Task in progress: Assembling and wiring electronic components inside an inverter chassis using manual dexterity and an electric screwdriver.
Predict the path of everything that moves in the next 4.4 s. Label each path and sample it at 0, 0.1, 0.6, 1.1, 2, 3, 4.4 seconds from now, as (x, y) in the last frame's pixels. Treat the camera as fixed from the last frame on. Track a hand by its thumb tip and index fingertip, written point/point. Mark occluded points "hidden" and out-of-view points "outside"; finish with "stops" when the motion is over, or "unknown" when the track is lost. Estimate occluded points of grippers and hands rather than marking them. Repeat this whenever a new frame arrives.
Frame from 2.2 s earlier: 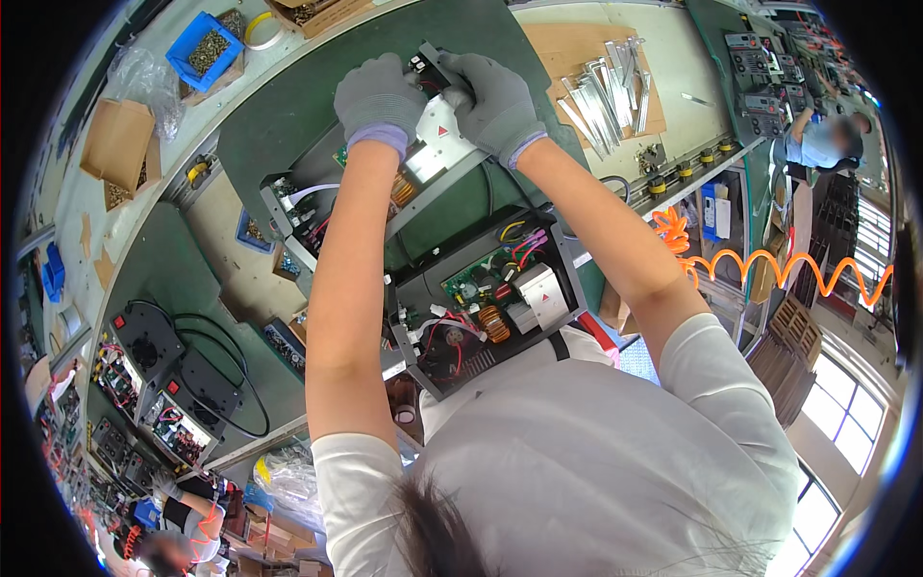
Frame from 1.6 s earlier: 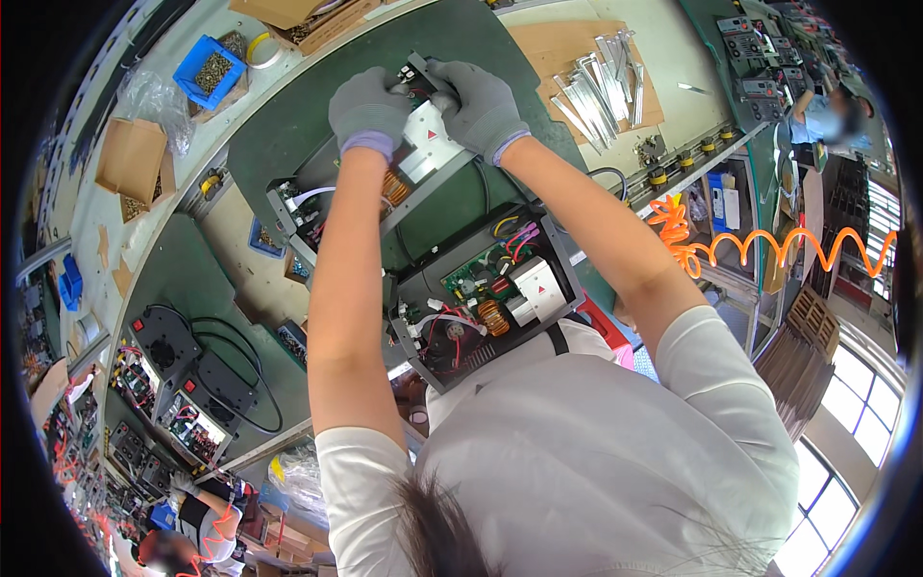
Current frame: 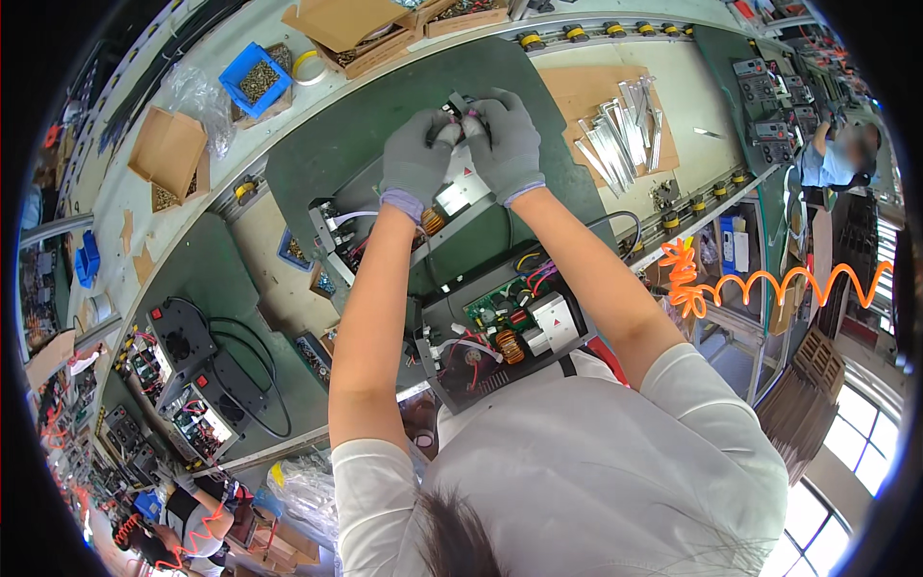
open grey inverter chassis: (411, 198) (413, 199) (412, 196) (412, 198) (412, 195) (414, 193) (441, 245)
left hand: (455, 132)/(449, 120) (445, 122)/(440, 112) (427, 122)/(425, 115) (424, 128)/(429, 112) (458, 133)/(450, 115) (432, 126)/(425, 121) (441, 365)/(434, 334)

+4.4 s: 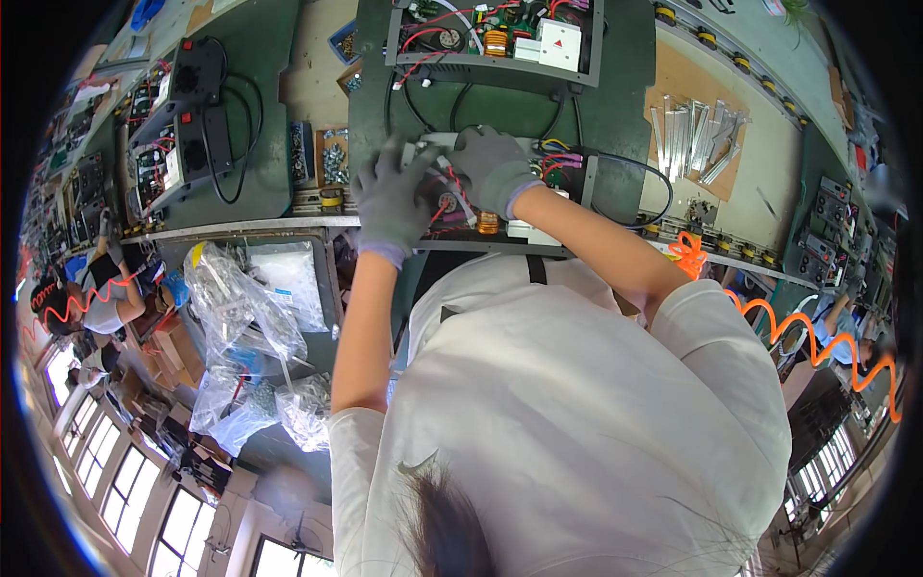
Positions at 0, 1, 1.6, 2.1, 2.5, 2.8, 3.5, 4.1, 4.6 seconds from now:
white ribbon cable: (456, 195) (426, 186) (448, 213) (387, 208) (386, 210) (386, 209) (387, 211) (383, 209) (381, 215)
left hand: (416, 196)/(428, 159) (420, 151)/(409, 148) (429, 199)/(431, 185) (399, 208)/(398, 197) (402, 207)/(399, 194) (401, 205)/(399, 196) (402, 206)/(400, 200) (393, 205)/(394, 195) (391, 203)/(384, 198)
right hand: (462, 178)/(457, 165) (442, 219)/(440, 211) (461, 176)/(456, 165) (446, 185)/(443, 179) (450, 183)/(449, 181) (446, 188)/(450, 182) (447, 191)/(452, 187) (432, 185)/(431, 175) (446, 217)/(428, 211)

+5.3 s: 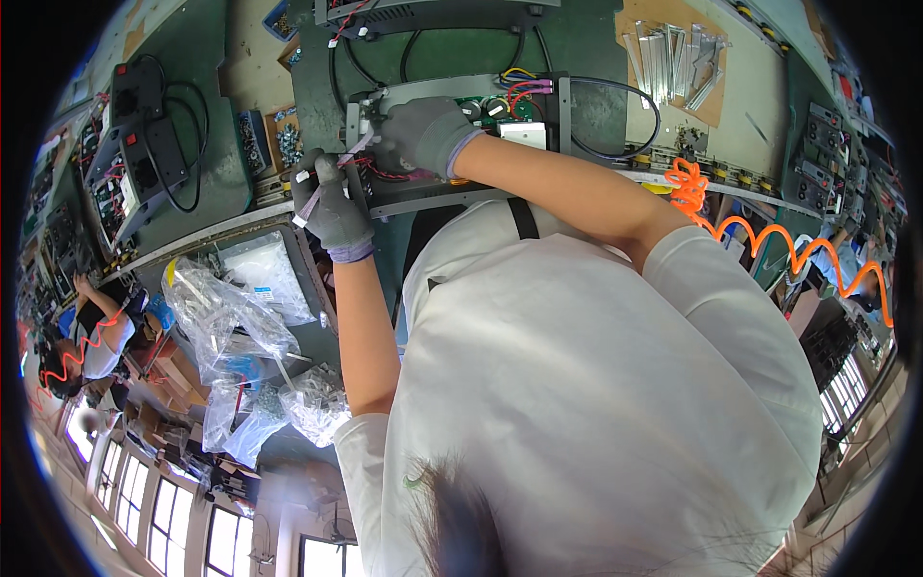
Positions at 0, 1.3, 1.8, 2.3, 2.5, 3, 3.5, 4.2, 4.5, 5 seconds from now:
white ribbon cable: (325, 185) (331, 180) (347, 176) (349, 177) (349, 178) (342, 179) (329, 158) (345, 162) (348, 163) (354, 163)
left hand: (321, 158)/(324, 152) (334, 149)/(334, 135) (332, 157)/(329, 142) (340, 151)/(342, 137) (341, 149)/(343, 139) (339, 163)/(333, 149) (326, 186)/(312, 153) (325, 176)/(331, 151) (327, 178)/(333, 155) (337, 172)/(344, 152)
right hand: (404, 151)/(398, 139) (365, 127)/(363, 126) (397, 111)/(392, 108) (392, 117)/(388, 106) (388, 119)/(381, 107) (393, 94)/(382, 91) (386, 139)/(393, 125) (422, 155)/(420, 145) (418, 145)/(414, 136) (449, 109)/(451, 95)

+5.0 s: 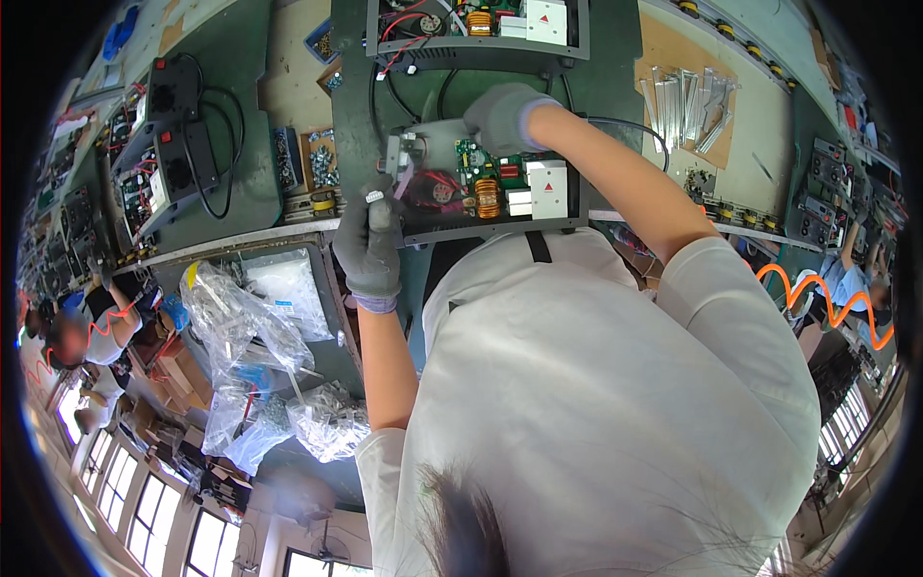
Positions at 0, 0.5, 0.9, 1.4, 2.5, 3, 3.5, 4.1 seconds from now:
white ribbon cable: (395, 192) (409, 158) (384, 185) (384, 198) (433, 171) hidden hidden hidden
left hand: (381, 200)/(386, 181) (418, 150)/(409, 136) (392, 158)/(390, 153) (387, 165)/(379, 154) (457, 167)/(439, 158) (446, 182)/(438, 170) (447, 184)/(435, 181) (448, 183)/(437, 172)
right hand: (482, 148)/(483, 134) (438, 153)/(437, 145) (431, 154)/(424, 143) (426, 152)/(416, 135) (460, 158)/(443, 146) (561, 144)/(569, 115) (549, 148)/(562, 114) (543, 149)/(556, 117)

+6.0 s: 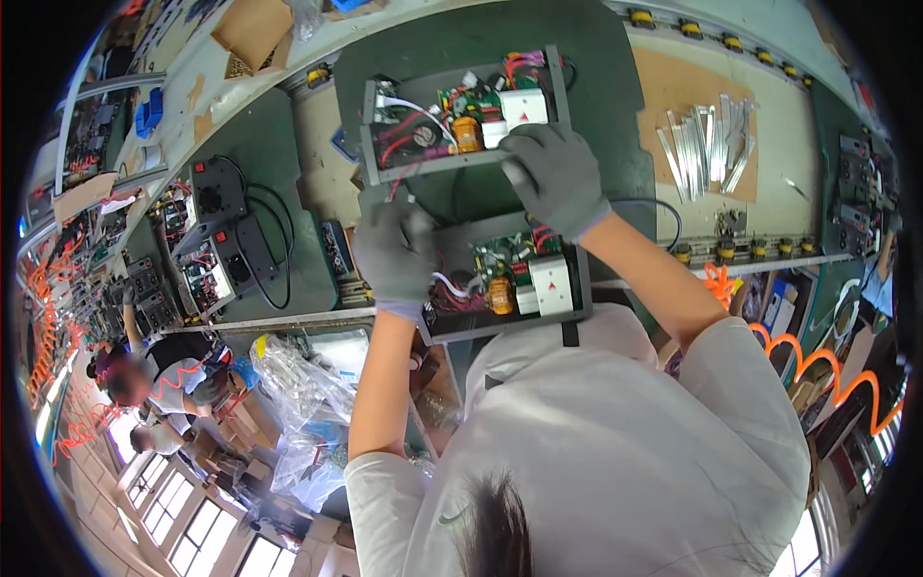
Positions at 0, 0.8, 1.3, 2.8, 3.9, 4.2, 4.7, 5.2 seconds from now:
white ribbon cable: (421, 113) (393, 132) (375, 146) (321, 141) (329, 141) (342, 141) (359, 139) (345, 135)
left hand: (427, 223)/(424, 218) (376, 157)/(370, 133) (368, 143)/(372, 121) (345, 105)/(355, 109) (335, 115)/(352, 113) (355, 121)/(356, 116) (384, 121)/(373, 113) (362, 123)/(355, 118)
right hand: (513, 171)/(508, 148) (393, 140)/(384, 121) (396, 122)/(390, 114) (422, 118)/(420, 119) (393, 119)/(394, 127) (400, 121)/(375, 109) (413, 120)/(402, 112) (414, 120)/(408, 120)

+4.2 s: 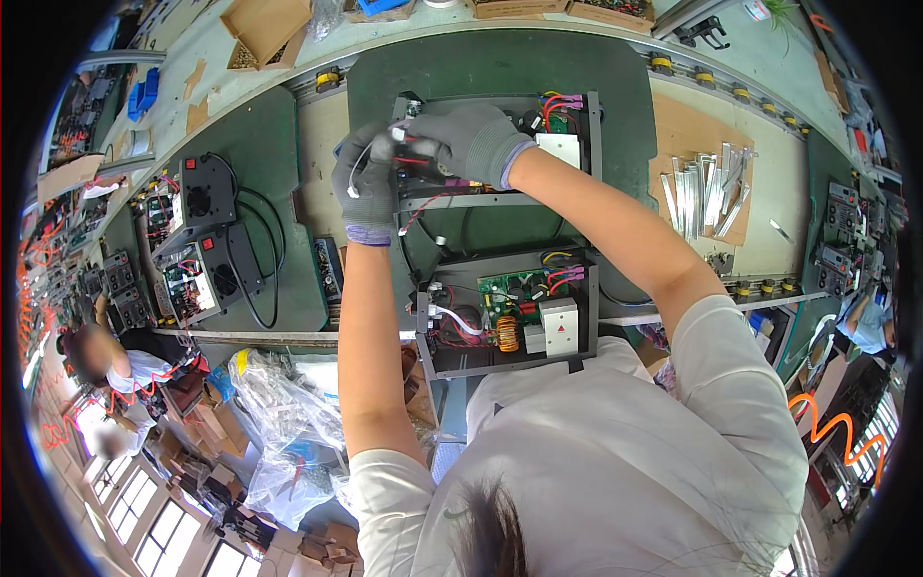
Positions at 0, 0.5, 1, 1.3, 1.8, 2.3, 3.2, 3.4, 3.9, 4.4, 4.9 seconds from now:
white ribbon cable: (365, 154) (383, 154) (368, 147) (369, 147) (386, 155) (382, 153) (365, 151) (359, 147) (354, 147) (355, 141) (368, 141)
left hand: (383, 135)/(381, 128) (412, 139)/(401, 128) (389, 138)/(380, 130) (388, 139)/(378, 130) (381, 134)/(378, 127) (384, 137)/(382, 131) (402, 128)/(401, 121) (399, 126)/(398, 120) (395, 126)/(396, 118) (394, 122)/(395, 117) (404, 122)/(398, 117)
right hand: (430, 142)/(405, 124) (441, 142)/(429, 131) (439, 140)/(430, 139) (433, 144)/(433, 139) (431, 145)/(435, 140) (431, 142)/(429, 137) (423, 108)/(431, 107) (435, 108)/(435, 107) (426, 108)/(433, 107) (428, 107)/(427, 107) (411, 101)/(420, 98)

